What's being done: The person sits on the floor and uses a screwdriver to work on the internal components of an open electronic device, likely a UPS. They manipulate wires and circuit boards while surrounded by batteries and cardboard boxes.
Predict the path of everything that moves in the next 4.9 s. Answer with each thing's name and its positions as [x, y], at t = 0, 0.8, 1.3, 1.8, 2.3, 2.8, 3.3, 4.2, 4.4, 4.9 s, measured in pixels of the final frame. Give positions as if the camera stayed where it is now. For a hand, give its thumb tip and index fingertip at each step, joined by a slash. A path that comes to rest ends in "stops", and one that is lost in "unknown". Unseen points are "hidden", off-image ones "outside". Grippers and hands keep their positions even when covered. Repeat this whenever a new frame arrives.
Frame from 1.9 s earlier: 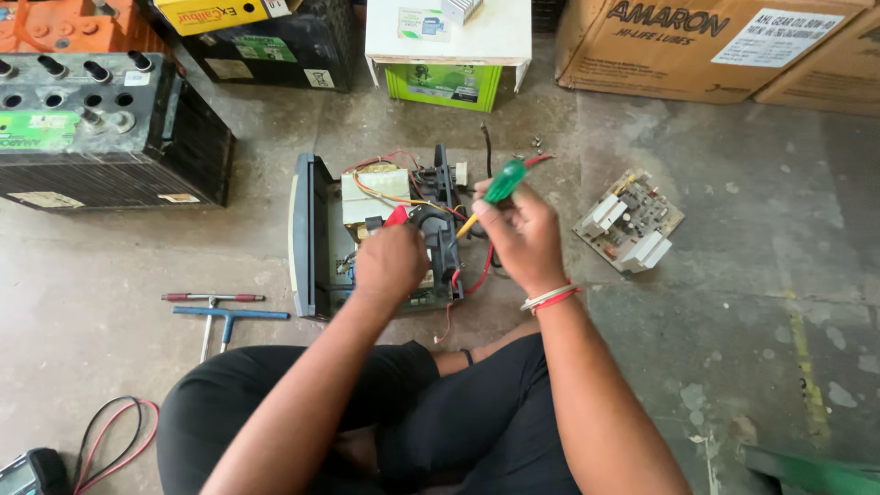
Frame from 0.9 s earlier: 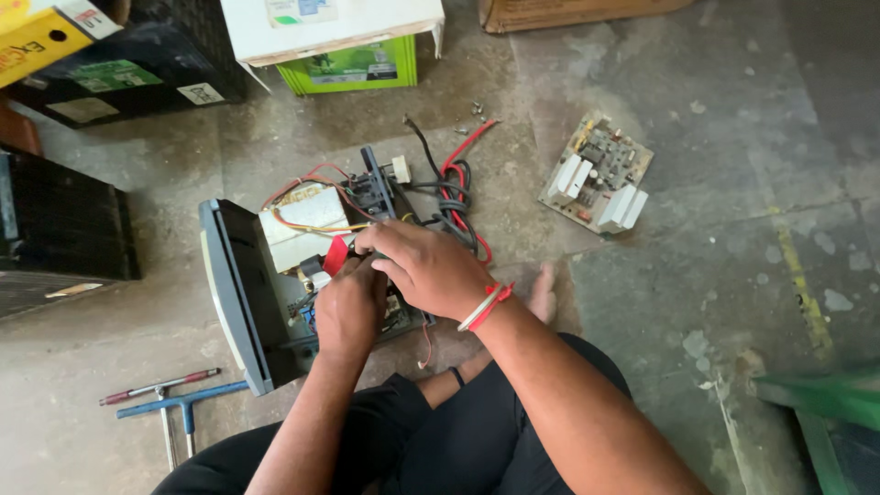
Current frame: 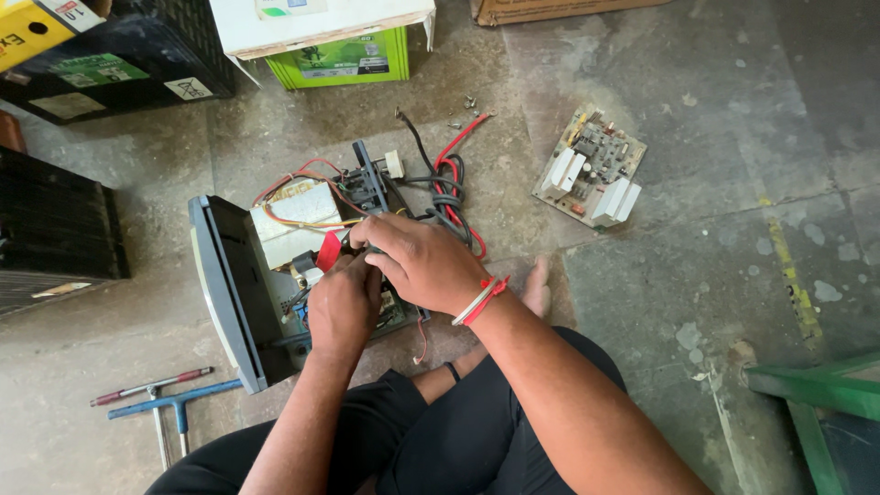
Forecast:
green-handled screwdriver with yellow shaft: hidden hidden hidden [354, 250] [357, 248] [355, 261] [363, 266] [344, 278] [343, 283] [335, 288]
left hand: [375, 265]/[369, 268] [376, 268]/[369, 272] [373, 266]/[368, 272] [370, 269]/[363, 270] [352, 308]/[372, 296] [362, 333]/[370, 345] [307, 348]/[323, 331] [209, 342]/[221, 315] stops
right hand: [368, 257]/[358, 238] [361, 254]/[351, 227] [360, 249]/[341, 213] [342, 256]/[311, 209] [345, 255]/[328, 217] [349, 270]/[327, 233] [361, 268]/[340, 227] [335, 271]/[319, 239] [335, 269]/[326, 245] [338, 280]/[316, 253]

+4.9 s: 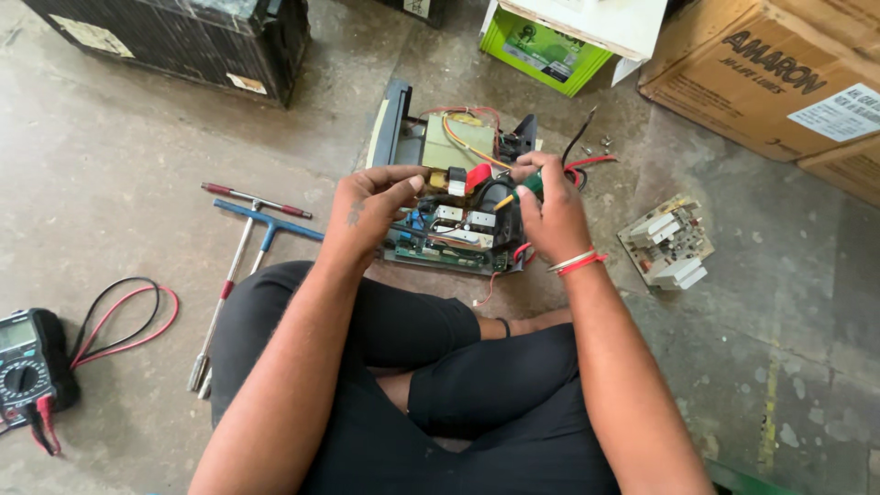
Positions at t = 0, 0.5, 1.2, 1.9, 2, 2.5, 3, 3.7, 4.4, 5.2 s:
green-handled screwdriver with yellow shaft: [518, 194] [525, 185] [531, 193] hidden hidden hidden hidden hidden [518, 166] [513, 183]
left hand: [417, 181]/[424, 172] [419, 171]/[419, 173] [497, 210]/[521, 213] outside outside outside outside outside [469, 110]/[469, 90] [367, 123]/[374, 107]
right hand: [523, 189]/[527, 160] [523, 176]/[536, 148] [529, 183]/[536, 153] [538, 190]/[544, 166] [540, 190]/[545, 166] [538, 195]/[543, 170] [554, 178]/[559, 151] [546, 186]/[553, 148] [520, 171]/[527, 146] [514, 183]/[528, 165]

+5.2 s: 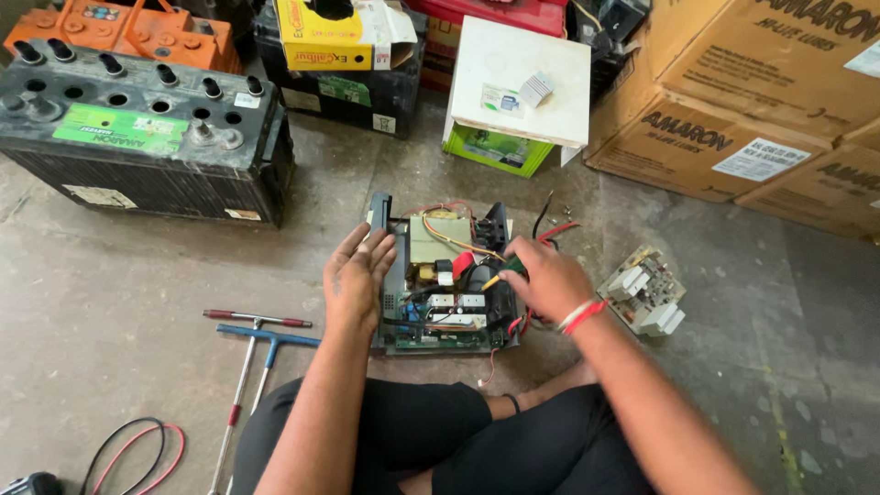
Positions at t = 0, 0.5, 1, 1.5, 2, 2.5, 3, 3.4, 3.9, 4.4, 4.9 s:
green-handled screwdriver with yellow shaft: [502, 274] [502, 274] [512, 269] [522, 276] [536, 347] [546, 354] [545, 355] [543, 358] [532, 380] [484, 364] [470, 357]
left hand: [364, 242]/[367, 225] [355, 225]/[379, 224] [358, 241]/[374, 223] [427, 252]/[437, 256] [445, 317]/[456, 319] [434, 316]/[445, 316] [440, 314]/[451, 313] [434, 311]/[443, 311] [427, 320]/[436, 314] [421, 334]/[427, 326] [427, 346]/[429, 333]
right hand: [503, 274]/[512, 256] [512, 279]/[513, 264] [523, 279]/[528, 267] [527, 273]/[537, 265] [558, 363]/[554, 349] [570, 367]/[570, 354] [567, 368]/[569, 356] [565, 374]/[564, 354] [551, 396]/[552, 375] [501, 375]/[503, 358] [486, 369]/[492, 354]

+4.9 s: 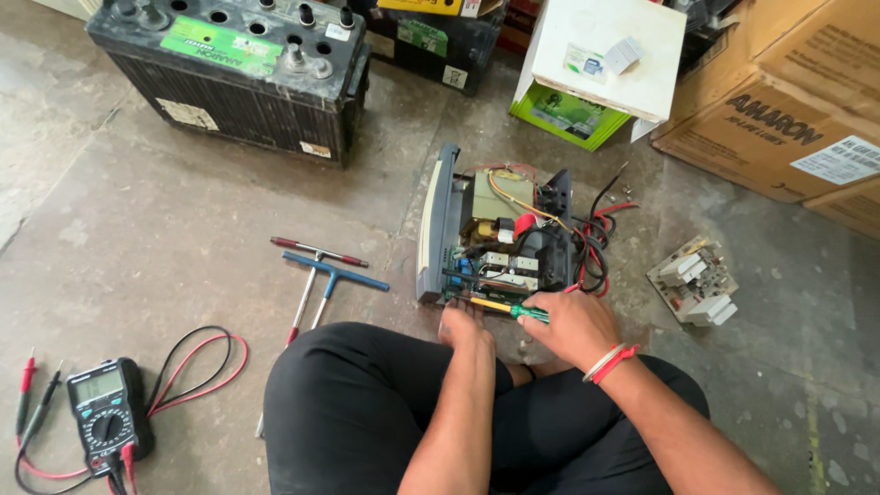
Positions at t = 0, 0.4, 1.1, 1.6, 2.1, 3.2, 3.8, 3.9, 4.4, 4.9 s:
green-handled screwdriver with yellow shaft: [506, 308] [505, 303] [489, 293] [474, 288] [483, 294] [580, 299] [598, 296] [590, 293] [580, 285] [544, 305]
left hand: [452, 305]/[455, 294] [458, 303]/[453, 292] [463, 306]/[454, 297] [478, 306]/[461, 304] [459, 267]/[455, 252] [432, 317]/[420, 307] [438, 307]/[417, 305] [437, 308]/[415, 308] [436, 302]/[414, 303] [428, 305]/[413, 299]
right hand: [522, 320]/[528, 309] [523, 312]/[527, 298] [499, 298]/[510, 287] [488, 291]/[494, 279] [494, 287]/[505, 278] [596, 312]/[589, 304] [613, 308]/[602, 296] [606, 308]/[594, 299] [598, 297]/[591, 288] [557, 314]/[558, 309]

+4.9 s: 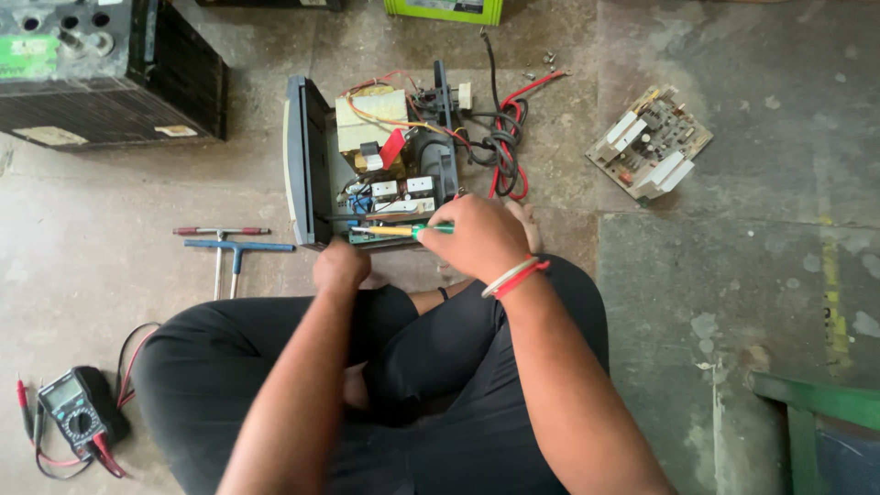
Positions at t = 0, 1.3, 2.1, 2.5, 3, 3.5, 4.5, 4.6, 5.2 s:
green-handled screwdriver with yellow shaft: [410, 231] [391, 240] [392, 235] [395, 220] [403, 208] [447, 196] [448, 188] [427, 189] [421, 183]
left hand: [357, 251]/[347, 247] [352, 248]/[346, 238] [342, 240]/[337, 235] [360, 244]/[347, 245] [375, 253]/[376, 239] [293, 167]/[294, 142] [359, 211]/[358, 215] [366, 219]/[365, 226] [362, 225]/[362, 237]
right hand: [422, 237]/[435, 230] [399, 242]/[406, 235] [402, 238]/[408, 230] [403, 227]/[415, 222] [413, 215]/[422, 206] [444, 206]/[459, 203] [457, 197]/[464, 189] [446, 202]/[454, 192] [435, 192]/[448, 181]

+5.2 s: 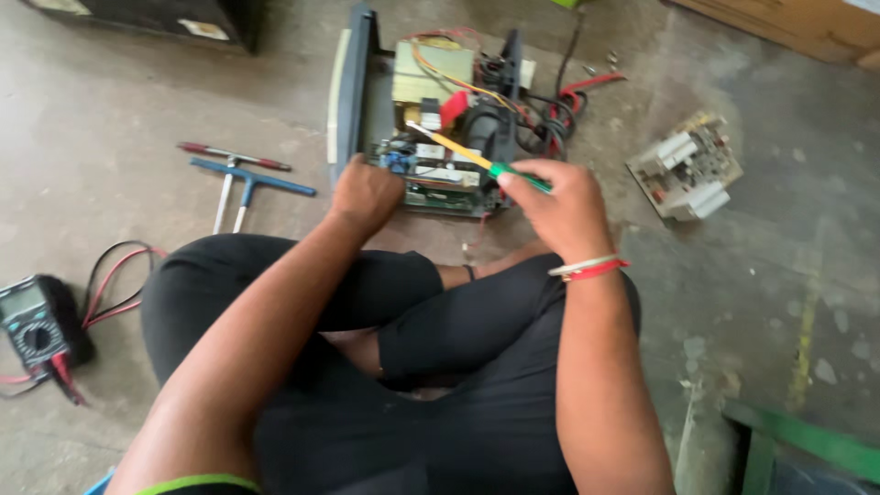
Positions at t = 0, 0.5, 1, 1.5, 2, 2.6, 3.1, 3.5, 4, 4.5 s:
left hand: [386, 190]/[383, 202] [384, 183]/[388, 188] [383, 190]/[387, 189] [387, 186]/[379, 202] [385, 192]/[373, 206] [383, 189]/[374, 202] [380, 187]/[376, 195] [374, 178]/[380, 183] [382, 184]/[365, 181] [390, 176]/[374, 157]

